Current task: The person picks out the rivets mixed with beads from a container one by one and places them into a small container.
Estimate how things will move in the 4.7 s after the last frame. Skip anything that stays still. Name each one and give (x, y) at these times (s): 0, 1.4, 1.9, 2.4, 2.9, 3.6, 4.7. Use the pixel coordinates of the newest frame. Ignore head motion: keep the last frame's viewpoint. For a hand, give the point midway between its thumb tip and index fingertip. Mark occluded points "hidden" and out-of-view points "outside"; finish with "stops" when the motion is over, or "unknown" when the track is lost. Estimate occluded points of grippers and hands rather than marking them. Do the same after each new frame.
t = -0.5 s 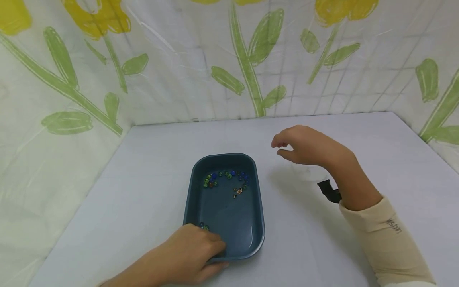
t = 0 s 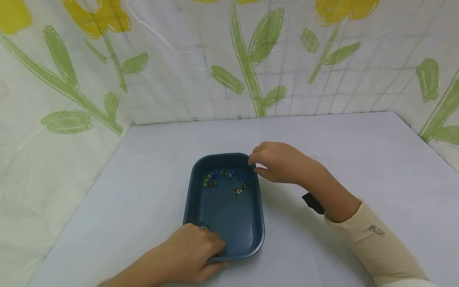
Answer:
right hand: (252, 170) (235, 202) (238, 203) (235, 201) (230, 203) (230, 207) (236, 202)

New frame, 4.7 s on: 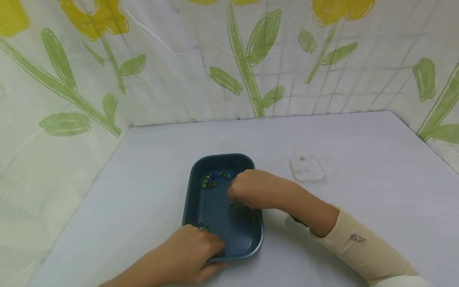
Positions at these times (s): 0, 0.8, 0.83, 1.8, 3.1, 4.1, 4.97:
small metal rivet: hidden hidden hidden (250, 184) (257, 172) (271, 163) (283, 153)
right hand: (235, 202) (242, 197) (242, 196) (247, 185) (255, 173) (268, 165) (281, 156)

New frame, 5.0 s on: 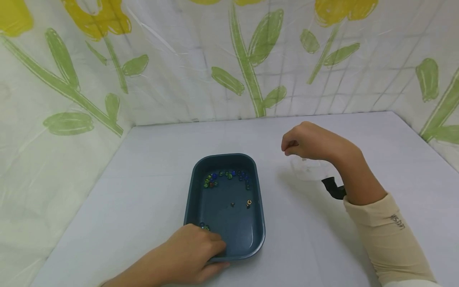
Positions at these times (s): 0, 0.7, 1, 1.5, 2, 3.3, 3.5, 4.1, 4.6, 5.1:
small metal rivet: (285, 153) (297, 153) (300, 154) (302, 157) (302, 157) hidden hidden hidden hidden hidden
right hand: (283, 156) (294, 155) (297, 156) (301, 159) (301, 158) (254, 170) (242, 182) (232, 200) (232, 207) (233, 207)

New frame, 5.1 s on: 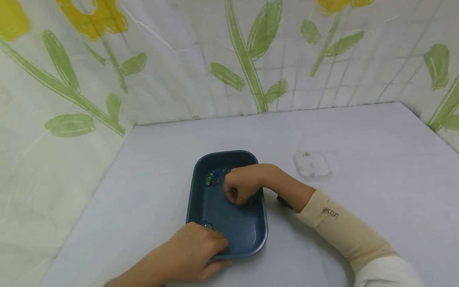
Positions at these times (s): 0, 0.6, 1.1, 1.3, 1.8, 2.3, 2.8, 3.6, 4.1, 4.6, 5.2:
small metal rivet: hidden hidden (230, 199) (231, 198) (238, 189) (244, 181) (251, 174) (259, 169) (265, 163) (272, 160) (279, 156)
right hand: (235, 205) (232, 199) (227, 199) (228, 197) (236, 189) (242, 180) (249, 173) (257, 168) (264, 163) (270, 159) (278, 154)

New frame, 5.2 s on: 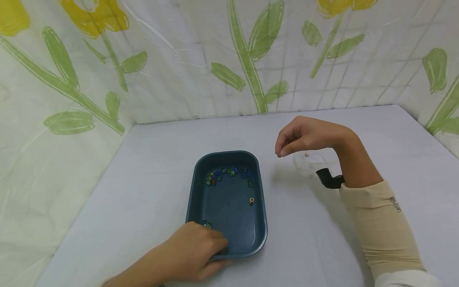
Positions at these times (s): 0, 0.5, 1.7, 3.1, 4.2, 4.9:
small metal rivet: (279, 156) (287, 154) (306, 150) (315, 148) hidden hidden
right hand: (278, 155) (286, 152) (304, 148) (311, 146) (309, 150) (279, 158)

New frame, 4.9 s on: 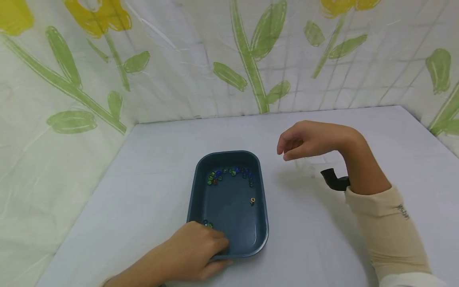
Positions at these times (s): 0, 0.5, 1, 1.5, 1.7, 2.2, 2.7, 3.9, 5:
small brass rivet: (253, 200) (253, 200) (253, 200) hidden hidden hidden (243, 197) (256, 182) (274, 169)
right hand: (281, 158) (251, 180) (247, 197) (249, 201) (248, 201) (246, 200) (240, 198) (254, 183) (272, 171)

